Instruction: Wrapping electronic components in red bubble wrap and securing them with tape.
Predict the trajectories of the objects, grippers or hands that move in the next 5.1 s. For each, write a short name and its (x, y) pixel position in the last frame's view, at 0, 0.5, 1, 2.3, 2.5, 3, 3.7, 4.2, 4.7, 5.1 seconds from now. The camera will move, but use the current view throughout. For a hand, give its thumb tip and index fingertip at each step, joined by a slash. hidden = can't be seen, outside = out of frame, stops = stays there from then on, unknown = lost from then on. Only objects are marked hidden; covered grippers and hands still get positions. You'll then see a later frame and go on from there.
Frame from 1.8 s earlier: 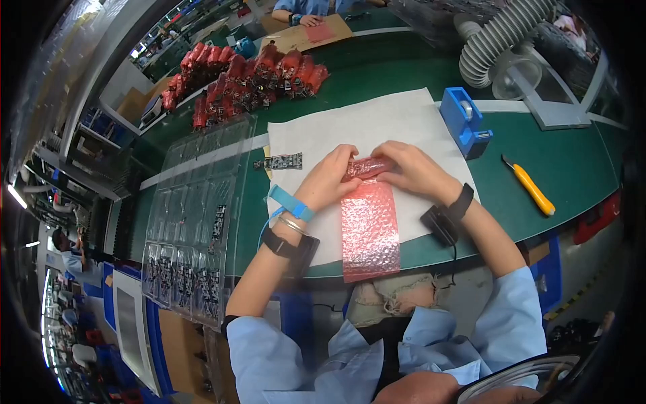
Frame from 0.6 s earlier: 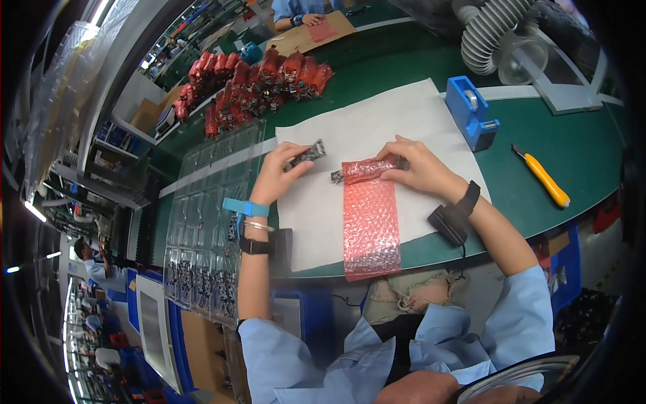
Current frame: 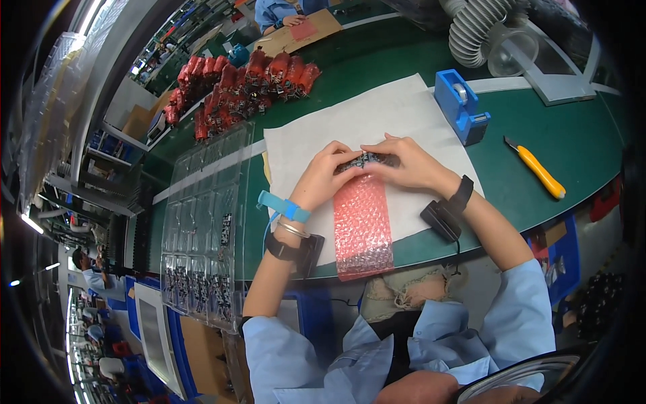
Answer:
red bubble-wrapped bundle of circuit boards: (367, 169) (358, 162) (347, 180) (354, 179) (359, 182) (355, 189) (360, 156) (353, 147) (352, 150) (359, 148)
red bubble wrap strip: (362, 226) (361, 226) (352, 238) (348, 241) (345, 243) (342, 250) (351, 230) (367, 221) (356, 218) (356, 218)
yellow utility knife: (539, 170) (539, 170) (539, 170) (539, 170) (539, 170) (539, 170) (539, 170) (533, 158) (427, 168) (346, 170)
left hand: (358, 171)/(359, 154) (346, 174)/(349, 164) (345, 193)/(345, 166) (341, 189)/(346, 168) (341, 193)/(344, 175) (346, 199)/(346, 176) (353, 168)/(346, 159) (350, 173)/(342, 149) (345, 192)/(343, 152) (351, 195)/(348, 151)
right hand: (372, 167)/(364, 151) (371, 169)/(366, 155) (368, 191)/(364, 173) (372, 189)/(367, 171) (375, 193)/(370, 173) (379, 207)/(370, 191) (372, 239)/(362, 219) (538, 164)/(543, 149) (447, 172)/(450, 161) (375, 170)/(381, 157)

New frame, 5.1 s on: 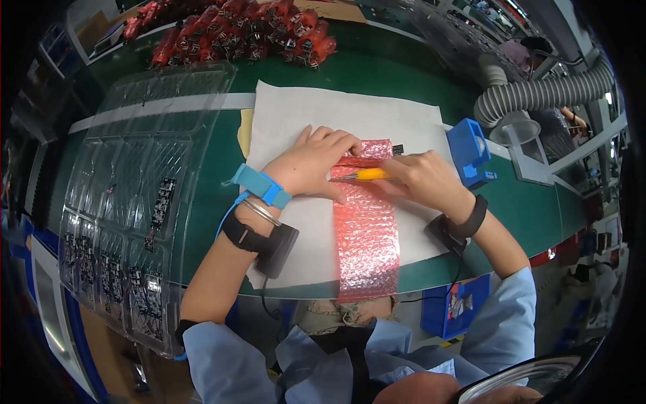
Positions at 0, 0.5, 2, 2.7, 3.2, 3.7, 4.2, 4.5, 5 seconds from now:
red bubble-wrapped bundle of circuit boards: (367, 151) (367, 149) (355, 137) (316, 84) (347, 120) (359, 122) stops
red bubble wrap strip: (366, 235) (366, 235) (365, 239) (368, 219) (381, 208) stops
yellow utility knife: (371, 175) (436, 178) (516, 248) stops
left hand: (338, 198)/(353, 149) (339, 199)/(353, 151) (350, 157)/(346, 129) (339, 82)/(326, 71) (361, 115)/(356, 107) (368, 107)/(368, 106) stops
right hand: (381, 183)/(391, 171) (442, 190)/(448, 181) (329, 239)/(326, 194) (339, 195)/(335, 154) (462, 131)/(460, 129) (476, 151)/(471, 162) (492, 181)/(484, 184) (473, 178)/(465, 183) (472, 179)/(463, 183)

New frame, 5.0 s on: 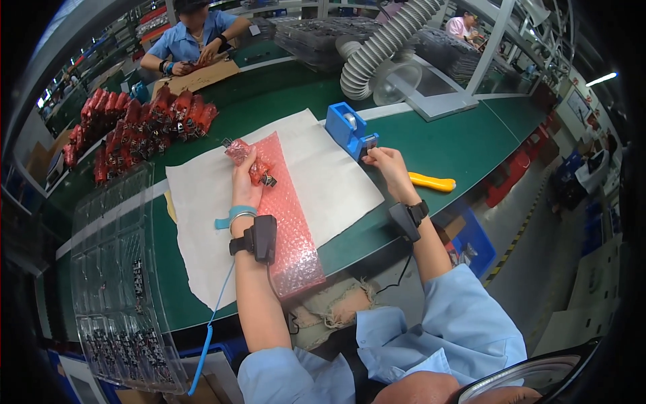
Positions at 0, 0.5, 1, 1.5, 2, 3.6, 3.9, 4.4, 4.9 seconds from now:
red bubble-wrapped bundle of circuit boards: (249, 163) (251, 164) (258, 162) (256, 161) (255, 163) (278, 172) (279, 171) (292, 179) (270, 162)
left hand: (250, 148)/(252, 147) (252, 151)/(253, 152) (254, 146)/(265, 149) (239, 143)/(262, 148) (244, 144)/(260, 148) (268, 148)/(293, 168) (267, 145)/(296, 171) (292, 155)/(305, 180) (256, 142)/(281, 151)
right hand: (370, 149)/(365, 158) (377, 153)/(379, 155) (270, 155)/(277, 161) (276, 150)/(271, 152) (269, 163)/(257, 155) (270, 155)/(273, 151) (273, 157)/(275, 152) (282, 165)/(279, 155) (295, 141)/(298, 136)

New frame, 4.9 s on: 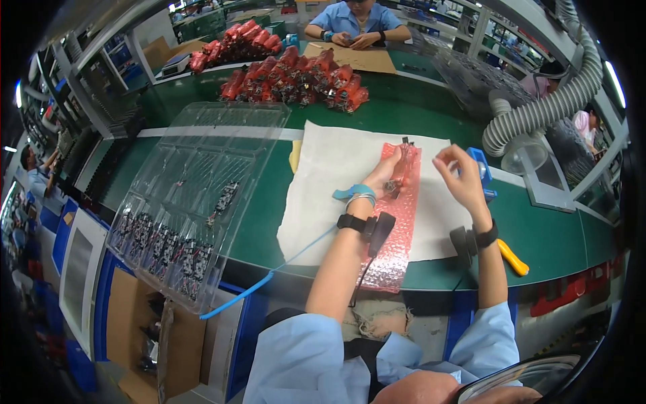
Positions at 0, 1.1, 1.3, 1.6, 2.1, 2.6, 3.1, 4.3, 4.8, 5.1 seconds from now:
red bubble-wrapped bundle of circuit boards: (401, 168) (307, 51) (297, 59) hidden hidden hidden hidden hidden hidden hidden
pair of circuit boards: hidden hidden hidden hidden hidden (193, 252) (198, 203) (318, 182) stops
narrow circuit board with wires: hidden hidden hidden hidden hidden hidden hidden hidden (185, 190) (306, 169)
narrow circuit board with wires: hidden hidden hidden hidden hidden hidden hidden hidden (194, 185) (322, 166)
left hand: (398, 144)/(414, 164) (313, 54)/(297, 50) (306, 53)/(291, 51) (305, 40)/(293, 44) (200, 188)/(180, 199) (200, 260)/(179, 252) (212, 215)/(201, 205) (187, 238)/(168, 236) (196, 194)/(185, 203) (316, 171)/(292, 183)
right hand: (435, 163)/(439, 160) (400, 221)/(402, 197) (397, 222)/(397, 199) (399, 218)/(398, 196) (403, 209)/(402, 190) (400, 205)/(398, 188) (398, 205)/(397, 188) (404, 206)/(402, 188) (400, 208)/(401, 189) (396, 214)/(395, 195)

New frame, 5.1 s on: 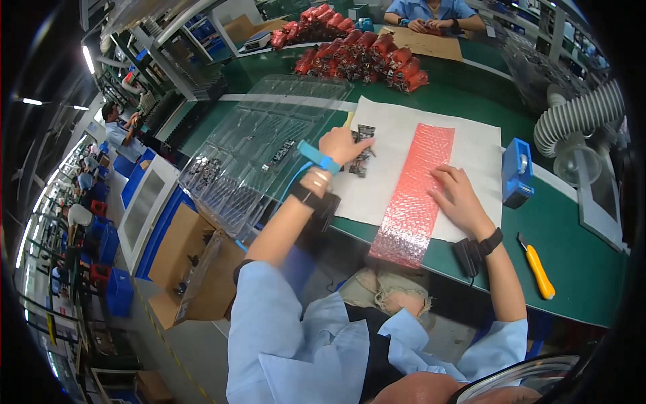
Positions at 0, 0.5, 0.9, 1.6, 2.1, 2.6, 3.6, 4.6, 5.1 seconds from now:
red bubble wrap strip: (416, 194) (416, 194) (426, 206) (433, 218) (431, 224) (428, 225) (415, 218) (422, 223) (422, 223)
narrow circuit board: (282, 154) (293, 144) (381, 113) (446, 160) (444, 156) stops
narrow circuit board with wires: (356, 136) (373, 132) stops
narrow circuit board with wires: (367, 134) (393, 136) stops
left hand: (366, 140)/(344, 148) (289, 159)/(278, 154) (376, 129)/(370, 115) (439, 171)/(443, 158) (437, 170)/(440, 164) (436, 168)/(436, 157) (423, 170)/(424, 159) (430, 174)/(428, 161) (431, 167)/(430, 160)
right hand: (432, 192)/(435, 174) (440, 195)/(444, 177) (441, 212)/(441, 193) (441, 238)/(442, 215) (452, 167)/(450, 159) (452, 168)/(450, 162) (446, 170)/(449, 160) (449, 176)/(451, 162) (455, 164)/(453, 162)

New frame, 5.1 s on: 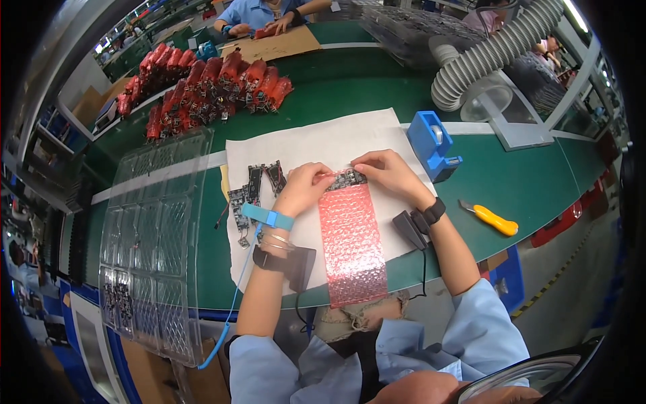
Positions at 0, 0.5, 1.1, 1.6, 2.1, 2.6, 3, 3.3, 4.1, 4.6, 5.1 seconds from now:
red bubble wrap strip: (352, 240) (346, 240) (344, 244) (343, 245) stops
narrow circuit board: (345, 179) (343, 176) (335, 185) (336, 187) (335, 187) (333, 187) (328, 189) (326, 189) (328, 188) (328, 189) hidden
narrow circuit board with wires: (277, 178) (277, 178) (277, 178) (277, 178) (277, 178) (277, 178) (277, 178) (277, 178) (278, 188) (281, 153) (339, 182)
left hand: (334, 184)/(328, 175) (329, 184)/(325, 175) (325, 191)/(320, 186) (325, 189)/(318, 183) (323, 197)/(317, 183) (317, 193)/(314, 176) (261, 165)/(257, 161) (256, 173)/(255, 165) (270, 201)/(273, 179) (277, 173)/(268, 154) (333, 194)/(322, 180)
right hand: (358, 168)/(354, 166) (361, 177)/(355, 167) (356, 190)/(354, 183) (356, 197)/(354, 192) (356, 191)/(354, 180) (356, 190)/(353, 180) (356, 189)/(351, 183) (355, 189)/(351, 184) (354, 189)/(352, 180) (353, 190)/(352, 179) (353, 191)/(354, 175)

